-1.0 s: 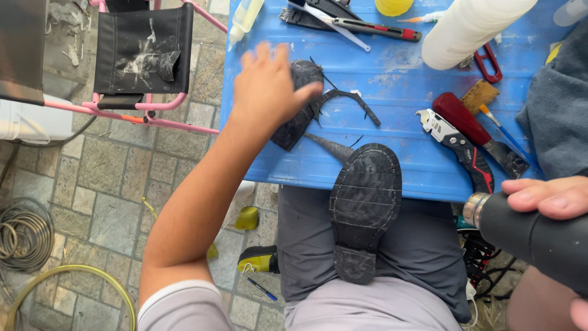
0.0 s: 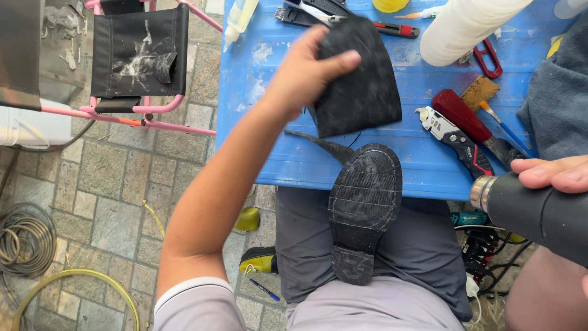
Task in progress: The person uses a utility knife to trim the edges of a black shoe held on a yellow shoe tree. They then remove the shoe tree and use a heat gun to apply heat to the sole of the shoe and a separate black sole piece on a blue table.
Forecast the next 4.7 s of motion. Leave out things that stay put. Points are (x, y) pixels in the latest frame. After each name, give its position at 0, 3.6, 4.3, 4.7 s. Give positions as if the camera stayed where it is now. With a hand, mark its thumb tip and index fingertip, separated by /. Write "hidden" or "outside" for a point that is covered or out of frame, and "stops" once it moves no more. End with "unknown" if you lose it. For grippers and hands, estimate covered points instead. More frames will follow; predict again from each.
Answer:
black shoe: (364, 210) (364, 210) (337, 230) (324, 229)
black half-sole piece: (356, 78) (363, 109) stops
blue heat gun: (547, 213) (532, 54) (465, 54) (435, 52)
left hand: (355, 56)/(348, 36) outside (291, 213)/(327, 180) (277, 216)/(326, 191)
right hand: (579, 286)/(565, 181) (444, 107)/(510, 17) (403, 121)/(422, 40) (365, 116)/(381, 38)

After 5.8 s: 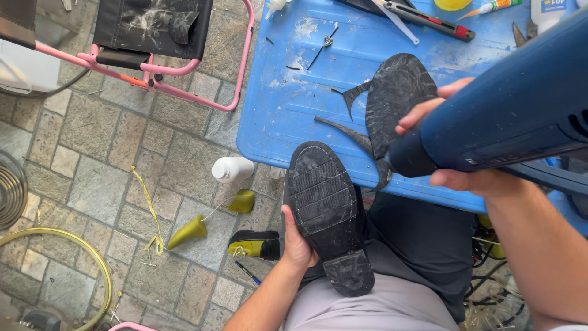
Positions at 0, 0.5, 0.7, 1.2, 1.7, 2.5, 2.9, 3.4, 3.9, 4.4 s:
black shoe: (327, 216) (324, 222) (325, 219) (325, 210) (327, 211) (327, 209) (317, 207) (324, 209) (330, 205) (336, 208)
blue heat gun: (514, 106) (562, 95) (550, 76) (504, 105) (514, 48) (509, 49) (531, 117) (531, 45) (532, 99) (492, 81)
left hand: (281, 204)/(329, 188) (285, 214)/(334, 194) (284, 215)/(346, 200) (285, 212)/(345, 200) (293, 214)/(345, 197) (293, 212)/(345, 197) (286, 222)/(328, 198) (291, 216)/(344, 201) (296, 212)/(343, 196) (298, 212)/(350, 200)
right hand: (424, 175)/(441, 92) (514, 120)/(539, 74) (514, 99)/(538, 51) (455, 156)/(472, 76) (449, 91)/(486, 35) (434, 81)/(471, 38) (441, 181)/(461, 97) (451, 84)/(490, 32) (458, 149)/(496, 74) (399, 136)/(434, 64)

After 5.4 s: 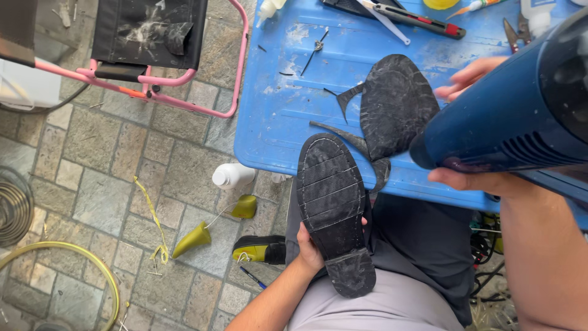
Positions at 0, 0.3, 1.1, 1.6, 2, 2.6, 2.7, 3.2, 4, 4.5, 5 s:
black shoe: (333, 213) (332, 212) (332, 211) (327, 196) (328, 196) (331, 199) (333, 200) (332, 202) (333, 204) stops
blue heat gun: (519, 110) (534, 77) (576, 93) (519, 78) outside (560, 76) outside (538, 44) (537, 60) (585, 23) (525, 62)
left hand: (298, 218)/(347, 202) (298, 217)/(349, 203) (298, 216)/(348, 204) (298, 210)/(333, 187) (297, 205)/(340, 189) (298, 206)/(347, 192) (298, 206)/(348, 193) (299, 207)/(351, 197) stops
right hand: (427, 168)/(455, 97) (465, 118)/(517, 46) (448, 127)/(488, 84) (394, 148)/(420, 72) (443, 110)/(485, 44) (426, 150)/(442, 97) (445, 121)/(472, 66) (396, 139)/(422, 64) (394, 138)/(433, 54) (440, 89)/(483, 26) (418, 155)/(429, 94)

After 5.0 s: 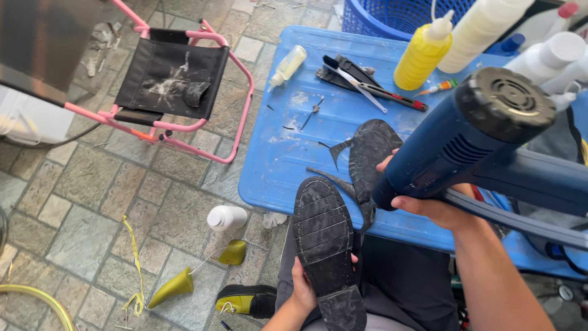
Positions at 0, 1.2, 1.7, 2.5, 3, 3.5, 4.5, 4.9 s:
blue heat gun: (464, 136) (494, 114) (456, 143) (450, 113) (501, 127) (451, 138) (469, 178) (510, 107)
right hand: (396, 203)/(400, 155) (415, 156)/(436, 118) (383, 212)/(386, 153) (364, 173)/(372, 130) (422, 162)/(438, 128) (379, 201)/(385, 147) (387, 224)/(389, 166) (424, 140)/(450, 106)

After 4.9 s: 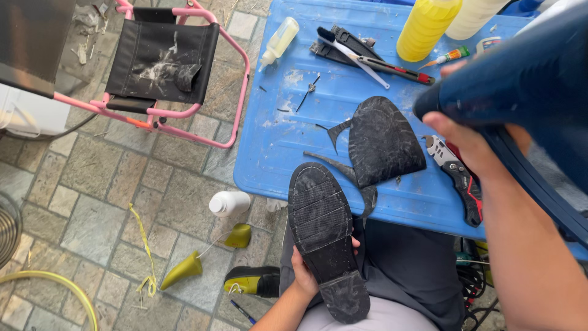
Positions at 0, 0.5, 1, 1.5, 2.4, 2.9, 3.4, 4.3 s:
black shoe: (324, 239) (320, 243) (323, 241) (315, 240) (327, 224) stops
black half-sole piece: (383, 143) (383, 143) (383, 143) (383, 143) (392, 130) (388, 131) (391, 129) (393, 135)
blue heat gun: (524, 78) (471, 118) (481, 90) (476, 110) (501, 67) (520, 79) (500, 55) (509, 69)
left hand: (292, 241)/(344, 228) (289, 247)/(338, 231) (293, 246)/(336, 231) (282, 251)/(283, 227) (383, 199)/(386, 149) (362, 172)/(370, 146) (370, 181)/(384, 159) (358, 162)/(365, 156)
right hand: (424, 120)/(454, 80) (396, 193)/(397, 147) (393, 130)/(415, 86) (397, 189)/(400, 133) (401, 120)/(428, 66) (449, 132)/(472, 82) (412, 112)/(439, 60) (420, 112)/(446, 74)

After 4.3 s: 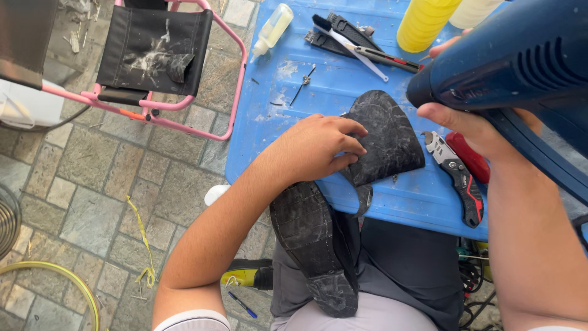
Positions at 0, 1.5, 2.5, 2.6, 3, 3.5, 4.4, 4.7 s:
black shoe: (310, 239) (311, 238) (312, 238) (312, 238) (316, 241) (344, 251) (342, 240) (339, 245)
blue heat gun: (519, 60) (488, 100) (446, 75) (451, 88) (502, 138) (512, 198) (509, 265) (519, 313)
left hand: (352, 162)/(360, 154) (262, 232)/(294, 215) (273, 264)/(298, 215) (271, 263)/(301, 215) (279, 254)/(307, 221) (322, 265)/(320, 228) (317, 255)/(342, 242) (310, 255)/(334, 238)
right hand: (417, 109)/(446, 66) (395, 193)/(393, 122) (358, 145)/(370, 92) (360, 160)/(371, 102) (416, 198)/(431, 151) (404, 246)/(436, 162) (402, 286)/(441, 198) outside/(426, 252)

